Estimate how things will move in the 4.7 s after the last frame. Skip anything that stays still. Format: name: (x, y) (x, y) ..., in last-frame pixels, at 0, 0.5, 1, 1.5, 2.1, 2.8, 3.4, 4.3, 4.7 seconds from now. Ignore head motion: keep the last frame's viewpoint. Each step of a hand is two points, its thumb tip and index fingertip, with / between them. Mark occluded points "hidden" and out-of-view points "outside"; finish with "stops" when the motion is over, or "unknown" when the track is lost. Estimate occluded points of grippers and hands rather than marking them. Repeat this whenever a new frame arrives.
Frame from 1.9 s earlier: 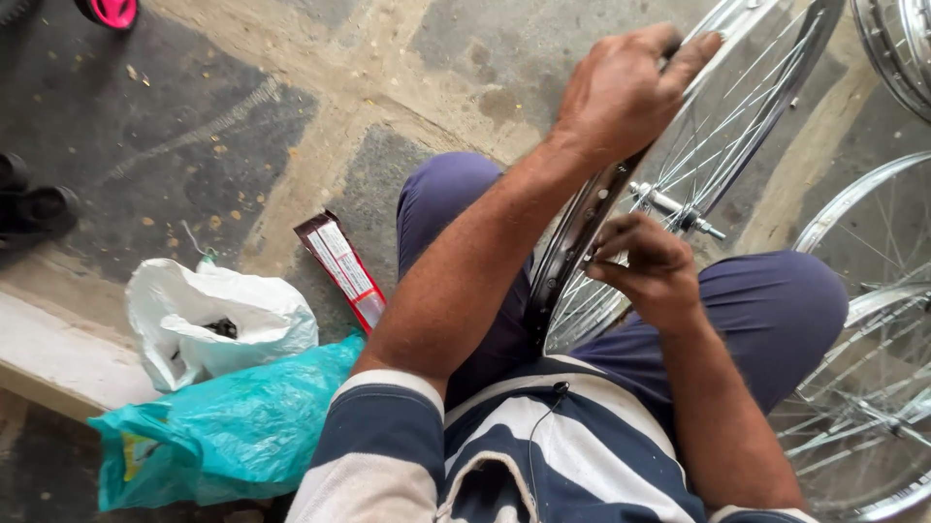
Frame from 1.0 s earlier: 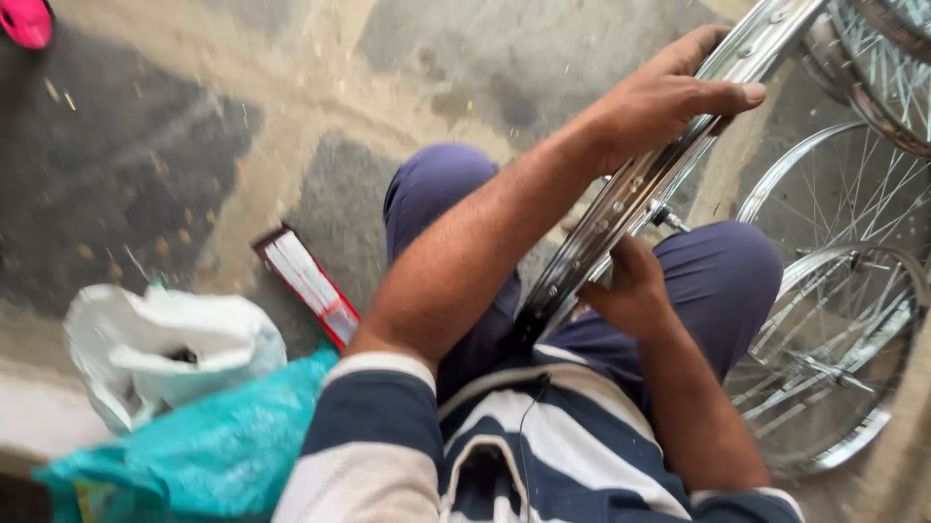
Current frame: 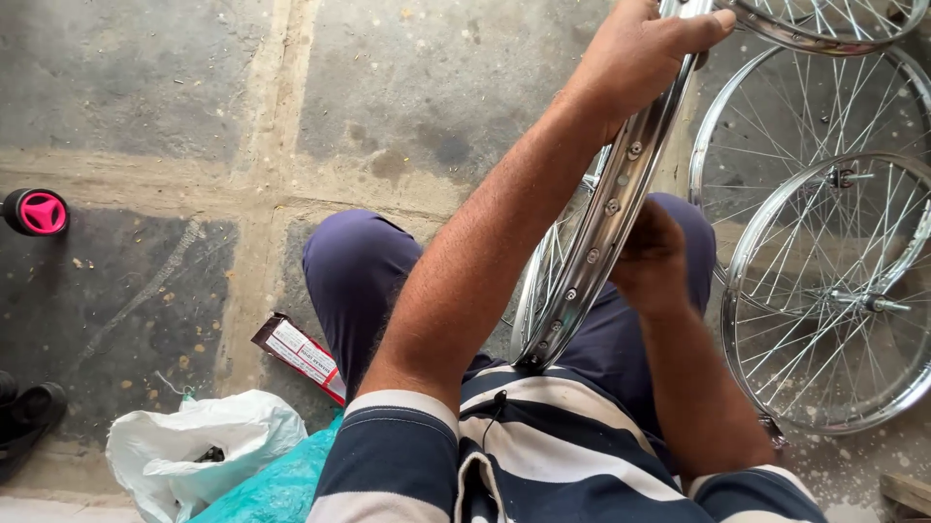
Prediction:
chrome spoked bicycle wheel: (614, 186) (613, 180) (622, 171) (609, 179) (581, 186) (576, 180) (574, 181) (583, 180) (578, 171)
small round metal spoke wrench: hidden hidden (642, 216) (614, 219) hidden hidden hidden hidden (601, 210)
left hand: (726, 20)/(711, 35) (730, 30)/(711, 51) (663, 37)/outside (616, 62)/(606, 35) (597, 87)/(617, 79) (585, 90)/(607, 71) (592, 93)/(613, 61) (599, 84)/(603, 34) (594, 91)/(602, 42)
right hand: (621, 255)/(619, 233) (619, 269)/(617, 235) (617, 236)/(645, 216) (604, 240)/(619, 217) (590, 244)/(580, 223) (571, 260)/(568, 222) (584, 271)/(580, 228) (588, 263)/(584, 238) (599, 229)/(605, 206)

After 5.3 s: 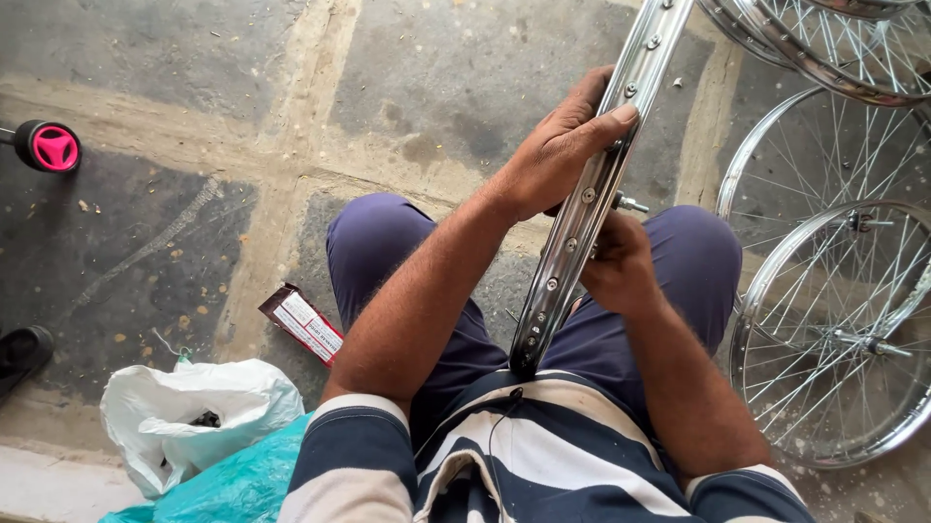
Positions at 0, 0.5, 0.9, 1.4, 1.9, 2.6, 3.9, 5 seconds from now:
left hand: (620, 114)/(634, 77) (623, 113)/(639, 72) (630, 118)/(646, 71) (637, 119)/(653, 81) (639, 127)/(652, 80) (625, 92)/(643, 75) (623, 118)/(639, 91) (636, 128)/(653, 101)
right hand: (582, 261)/(586, 224) (586, 265)/(586, 213) (603, 266)/(603, 223) (589, 272)/(596, 208) (599, 264)/(602, 229) (594, 270)/(602, 251) (598, 261)/(600, 224) (602, 271)/(604, 225)

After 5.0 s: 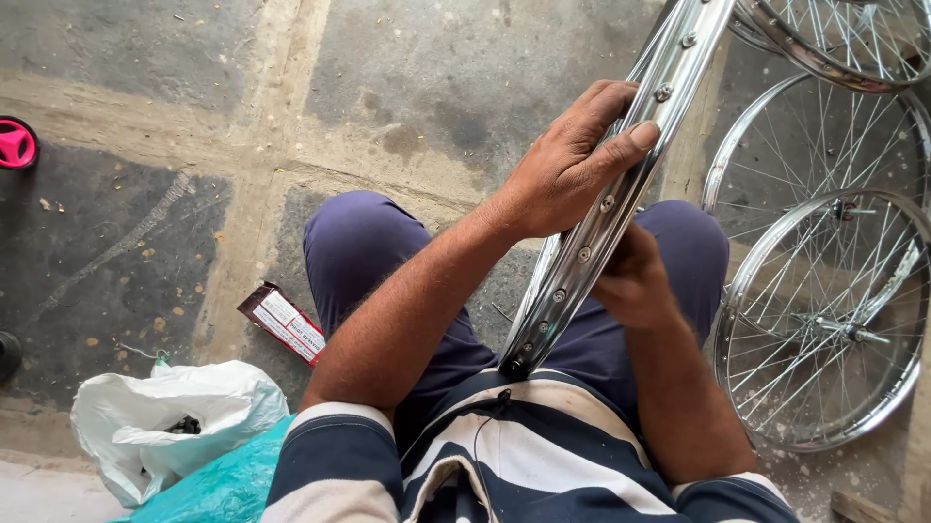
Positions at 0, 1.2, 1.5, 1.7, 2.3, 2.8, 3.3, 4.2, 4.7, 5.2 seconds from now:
left hand: (641, 134)/(656, 103) (649, 142)/(663, 107) (649, 141)/(659, 99) (660, 122)/(653, 38) (623, 126)/(623, 129) (621, 128)/(625, 106) (632, 128)/(643, 73) (639, 135)/(651, 77) (642, 139)/(655, 84) (651, 119)/(647, 50)
right hand: (599, 275)/(601, 228) (596, 283)/(607, 229) (598, 281)/(610, 259) (590, 275)/(606, 260) (597, 237)/(592, 211) (580, 268)/(588, 226) (591, 261)/(598, 213) (593, 272)/(604, 233) (606, 279)/(606, 228) (600, 278)/(605, 229)

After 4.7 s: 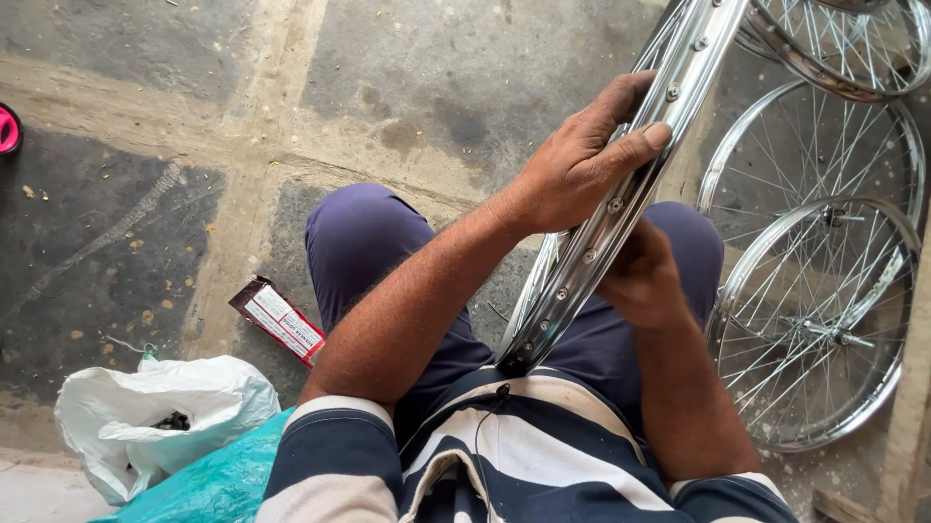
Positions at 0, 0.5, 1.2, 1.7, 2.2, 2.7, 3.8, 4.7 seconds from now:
left hand: (651, 135)/(662, 82) (660, 116)/(655, 48) (637, 110)/(647, 116) (634, 113)/(638, 122) (639, 124)/(649, 126) (648, 131)/(657, 131) (645, 108)/(661, 80) (649, 117)/(647, 101)
right hand: (609, 276)/(610, 225) (603, 275)/(609, 226) (599, 249)/(593, 223) (581, 264)/(583, 226) (592, 270)/(592, 219) (591, 269)/(594, 223) (605, 260)/(606, 234) (596, 258)/(604, 216)

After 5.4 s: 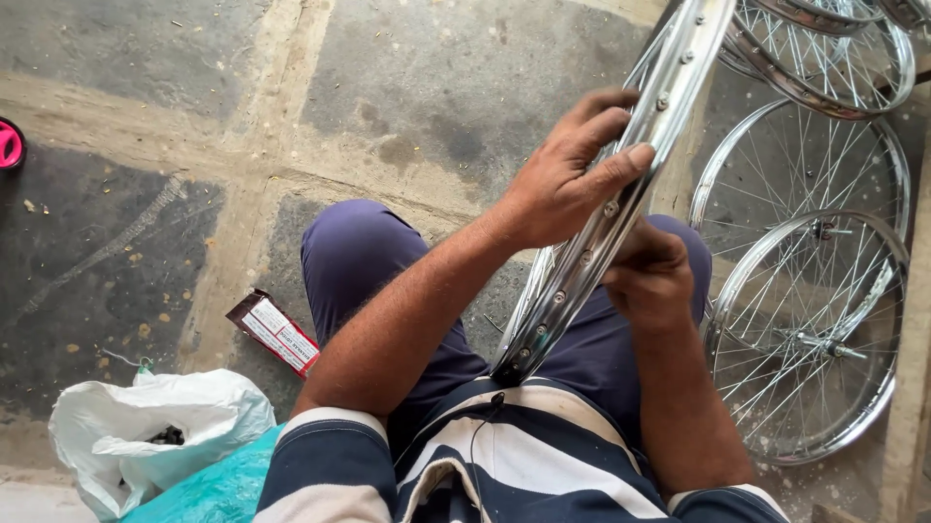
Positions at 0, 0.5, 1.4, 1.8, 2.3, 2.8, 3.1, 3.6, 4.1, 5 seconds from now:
chrome spoked bicycle wheel: (608, 208) (608, 208) (584, 208) (584, 200) (593, 205) (599, 203) (601, 203) (601, 207) (598, 207) (603, 191)
left hand: (636, 152)/(641, 130) (640, 159)/(648, 131) (616, 128)/(631, 126) (616, 131)/(629, 138) (629, 142)/(622, 85) (639, 150)/(643, 92) (641, 149)/(644, 95) (638, 157)/(641, 100) (645, 130)/(637, 46) (623, 138)/(631, 120)
right hand: (603, 268)/(606, 221) (601, 267)/(612, 222) (594, 277)/(591, 249) (590, 239)/(583, 238) (582, 277)/(587, 244) (593, 282)/(600, 229) (588, 279)/(595, 231) (586, 282)/(584, 234) (599, 278)/(592, 234) (593, 264)/(603, 231)

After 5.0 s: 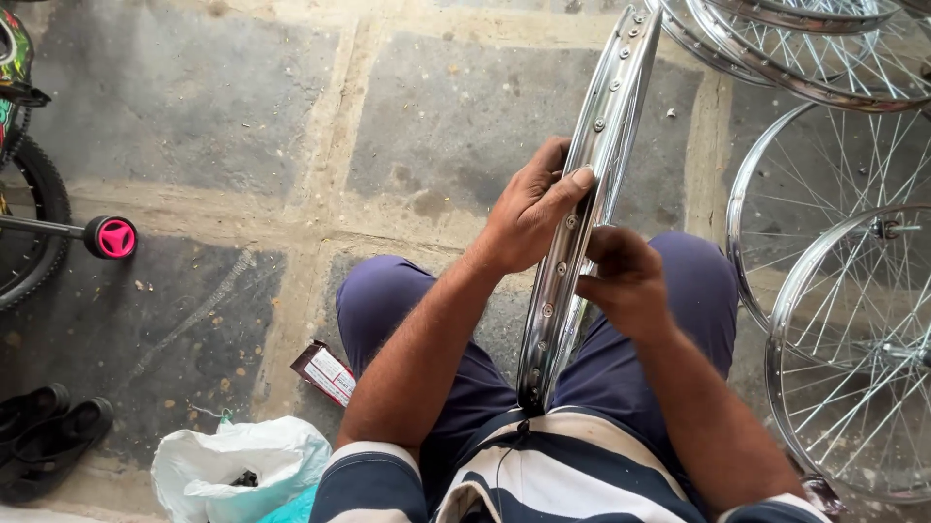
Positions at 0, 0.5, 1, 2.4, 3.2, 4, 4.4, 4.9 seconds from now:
chrome spoked bicycle wheel: (575, 221) (592, 227) (578, 226) (596, 234) (591, 233) (638, 213) (658, 211) (640, 221)
left hand: (580, 173)/(591, 155) (587, 175)/(595, 133) (579, 163)/(594, 124) (606, 177)/(608, 126) (594, 169)/(605, 130) (582, 245)/(589, 232) (599, 233)/(593, 188) (604, 284)/(579, 204)
right hand: (587, 289)/(589, 257) (573, 300)/(571, 252) (579, 287)/(578, 256) (605, 298)/(592, 272) (590, 285)/(579, 284) (600, 273)/(605, 252) (602, 285)/(608, 263) (642, 270)/(658, 250)

